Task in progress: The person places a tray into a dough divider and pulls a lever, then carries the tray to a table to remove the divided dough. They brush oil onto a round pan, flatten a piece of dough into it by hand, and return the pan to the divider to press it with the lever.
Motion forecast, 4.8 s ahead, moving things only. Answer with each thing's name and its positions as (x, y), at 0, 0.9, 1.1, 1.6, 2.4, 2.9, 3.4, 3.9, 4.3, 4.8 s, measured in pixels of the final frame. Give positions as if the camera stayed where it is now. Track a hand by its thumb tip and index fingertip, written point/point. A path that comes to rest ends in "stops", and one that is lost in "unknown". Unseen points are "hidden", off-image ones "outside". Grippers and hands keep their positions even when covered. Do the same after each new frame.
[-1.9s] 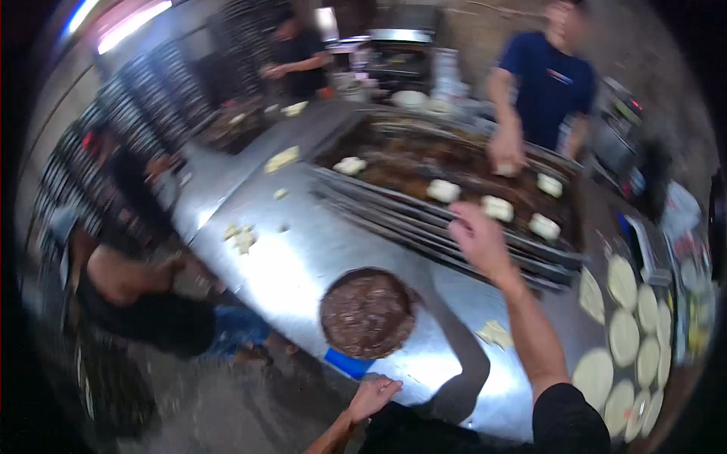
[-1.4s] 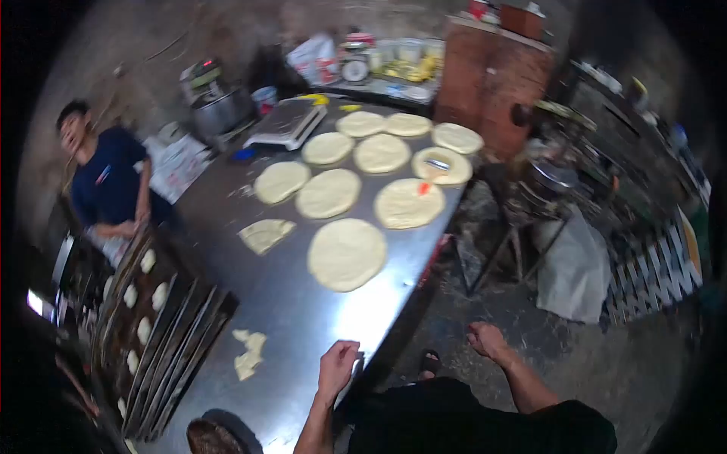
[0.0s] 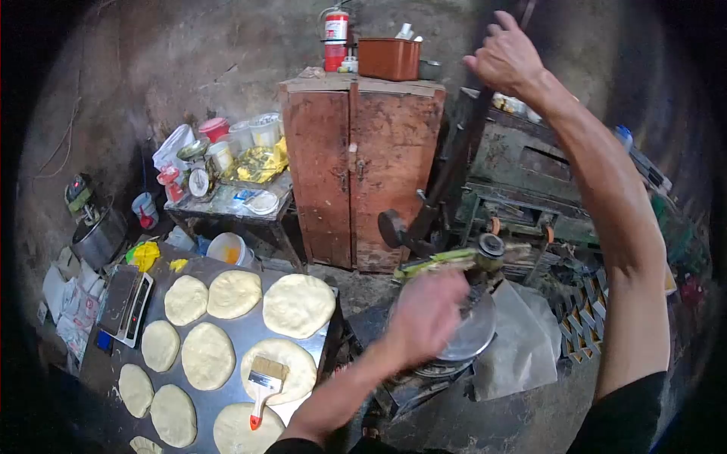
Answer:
long metal dough divider lever: (482, 104) (580, 359) (561, 348) (529, 366) (525, 368) (551, 362) (489, 158) (448, 124) (448, 124) hidden
round metal pan with handle: (445, 354) (445, 354) (445, 354) (445, 354) (445, 354) (445, 354) (445, 354) (445, 354) (471, 401) outside
round of dough cut into segments: hidden hidden hidden hidden hidden hidden hidden hidden (476, 401) outside
left hand: (456, 313)/(461, 286) (576, 413)/(578, 407) (574, 406)/(574, 402) (447, 254)/(444, 235) (558, 408)/(557, 405) (580, 401)/(580, 401) (541, 93)/(528, 68) (462, 389)/(470, 374) (426, 378)/(437, 383) (549, 415)/(544, 420)
right hand: (482, 66)/(491, 53) (582, 445)/(588, 426) (578, 436)/(586, 421) (564, 440)/(572, 429) (558, 437)/(563, 426) (591, 427)/(581, 430) (539, 374)/(530, 378) (472, 369)/(451, 376) (524, 411)/(514, 416) outside

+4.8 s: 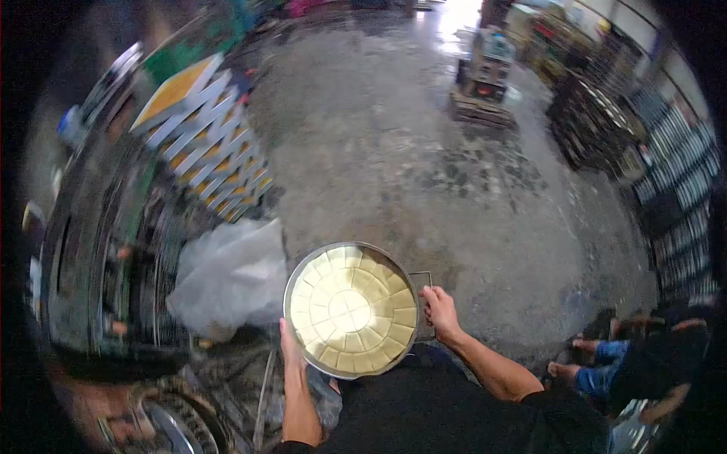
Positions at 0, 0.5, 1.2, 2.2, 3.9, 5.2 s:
round metal pan with handle: (351, 310) (399, 275) (427, 323) outside hidden hidden
round of dough cut into segments: (352, 311) (396, 277) (437, 320) outside hidden outside
left hand: (282, 319)/(296, 311) (330, 241)/(352, 242) (413, 243)/(431, 257) outside outside unknown
right hand: (425, 287)/(421, 294) (484, 305)/(470, 306) (447, 416)/(443, 405) outside unknown

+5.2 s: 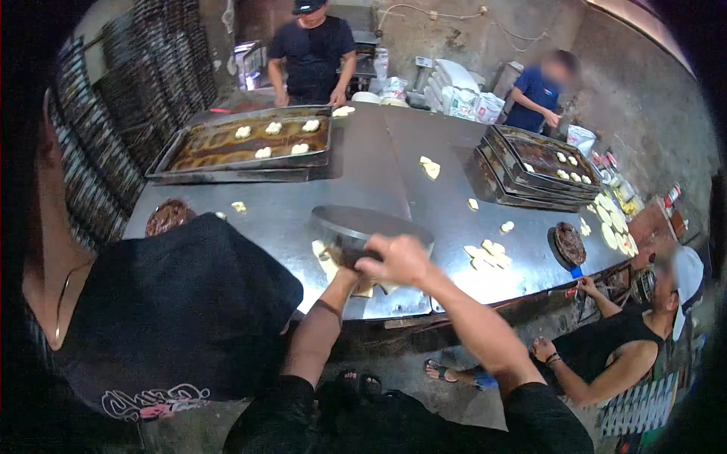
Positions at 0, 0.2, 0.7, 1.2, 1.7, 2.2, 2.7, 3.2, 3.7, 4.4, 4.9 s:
round metal pan with handle: (373, 230) (368, 197) (371, 209) (404, 183) (420, 289) (447, 444) (581, 426) (599, 405) (620, 307) (587, 259) (582, 262)
round of dough cut into segments: (346, 270) (364, 241) (360, 248) (433, 237) stops
left hand: (376, 254)/(374, 241) (375, 251)/(370, 242) (428, 248)/(431, 248) (345, 358)/(348, 358) (353, 368)/(350, 369) (416, 428)/(416, 423) (572, 407)/(573, 413) (618, 379)/(618, 368) (629, 299)/(625, 289) (593, 253)/(589, 247) (593, 249)/(587, 251)
right hand: (363, 263)/(371, 248) (380, 206)/(388, 193) (382, 221)/(390, 209) (421, 180)/(429, 181) (500, 322)/(499, 318) outside outside/(613, 453) (606, 430)/(606, 431) (636, 321)/(634, 322) (625, 256)/(623, 258) (630, 241)/(629, 240)

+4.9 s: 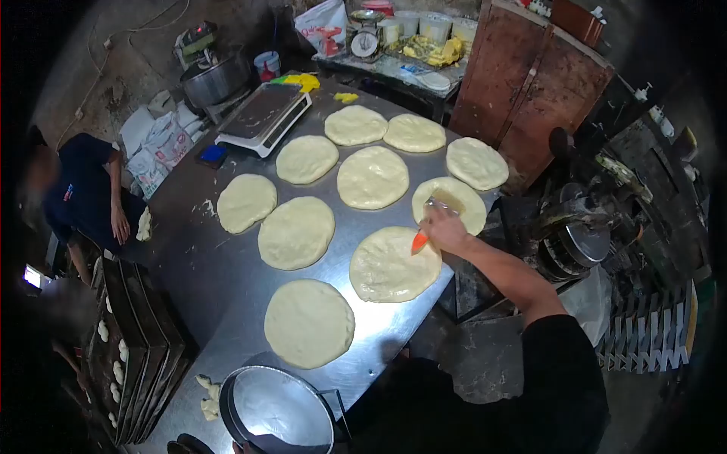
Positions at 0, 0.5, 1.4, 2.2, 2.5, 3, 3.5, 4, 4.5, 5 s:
round metal pan with handle: (277, 415) (283, 400) (283, 394) (272, 409) (267, 414) stops
pastry brush with orange-tipped handle: (435, 218) (292, 437) (236, 403) (356, 268) (421, 222) stops
large flat dough disc: (309, 323) (309, 323) (309, 323) (309, 323) (309, 323) (304, 330) (280, 352) (239, 438) (301, 380) (305, 370)
left hand: (242, 436)/(241, 437) (231, 423)/(233, 420) (229, 425)/(226, 419) (221, 429)/(209, 425) (250, 347)/(241, 337) (268, 323)/(261, 314) (257, 373)/(253, 356) (216, 446)/(211, 430) (273, 385)/(263, 379) (270, 373)/(264, 369)
right hand: (431, 225)/(428, 220) (301, 439)/(293, 436) (234, 403)/(235, 400) (354, 297)/(345, 289) (370, 267)/(355, 248) (299, 307)/(294, 298) (286, 349)/(275, 324) (232, 425)/(223, 406) (285, 359)/(285, 348) (283, 348)/(280, 332)

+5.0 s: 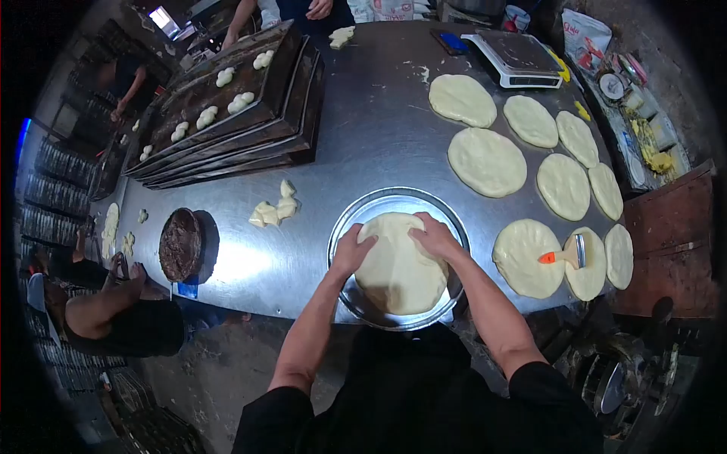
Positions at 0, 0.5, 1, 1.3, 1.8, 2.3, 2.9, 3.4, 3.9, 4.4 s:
round metal pan with handle: (399, 259) (398, 262) (396, 278) (398, 286) (410, 289) (425, 283) (409, 276) (424, 261) (393, 289) (391, 294)
large flat dough disc: (400, 263) (394, 262) (392, 276) (398, 280) (409, 281) (427, 283) (416, 280) (422, 261) (388, 285) (389, 287)
left hand: (374, 239)/(367, 230) (379, 278)/(374, 250) (378, 274)/(375, 243) (387, 275)/(390, 247) (411, 272)/(417, 243) (423, 269)/(428, 240) (411, 270)/(408, 237) (366, 221)/(372, 208) (348, 234)/(356, 221) (336, 265)/(337, 244)
right hand: (411, 232)/(415, 218) (384, 243)/(396, 215) (393, 240)/(407, 222) (404, 264)/(425, 243) (424, 264)/(447, 248) (440, 273)/(459, 255) (432, 253)/(443, 235) (380, 246)/(393, 217) (361, 269)/(368, 239) (386, 261)/(402, 233)

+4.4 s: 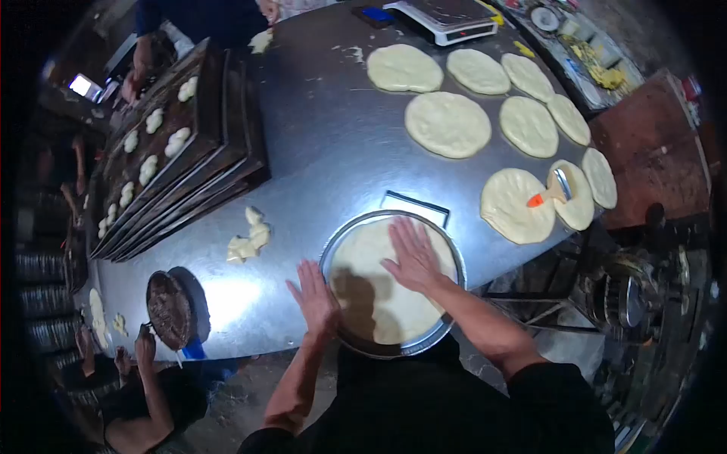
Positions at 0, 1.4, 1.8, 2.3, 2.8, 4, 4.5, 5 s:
round metal pan with handle: (392, 284) (426, 270) (431, 253) (411, 272) (407, 276) (395, 279) (386, 280) (401, 281)
large flat dough disc: (392, 280) (423, 271) (428, 255) (408, 275) (406, 276) (395, 278) (386, 278) (400, 280)
left hand: (332, 278)/(324, 256) (413, 256)/(408, 226) (385, 207)/(388, 187) (357, 230)/(358, 215) (395, 254)/(391, 226) (385, 253)/(377, 224) (379, 258)/(370, 229) (393, 257)/(392, 228)
right hand: (380, 256)/(387, 222) (434, 240)/(439, 219) (407, 221)/(413, 195) (378, 255)/(380, 223) (409, 250)/(407, 221) (406, 256)/(425, 227) (395, 263)/(411, 230) (410, 258)/(424, 228)

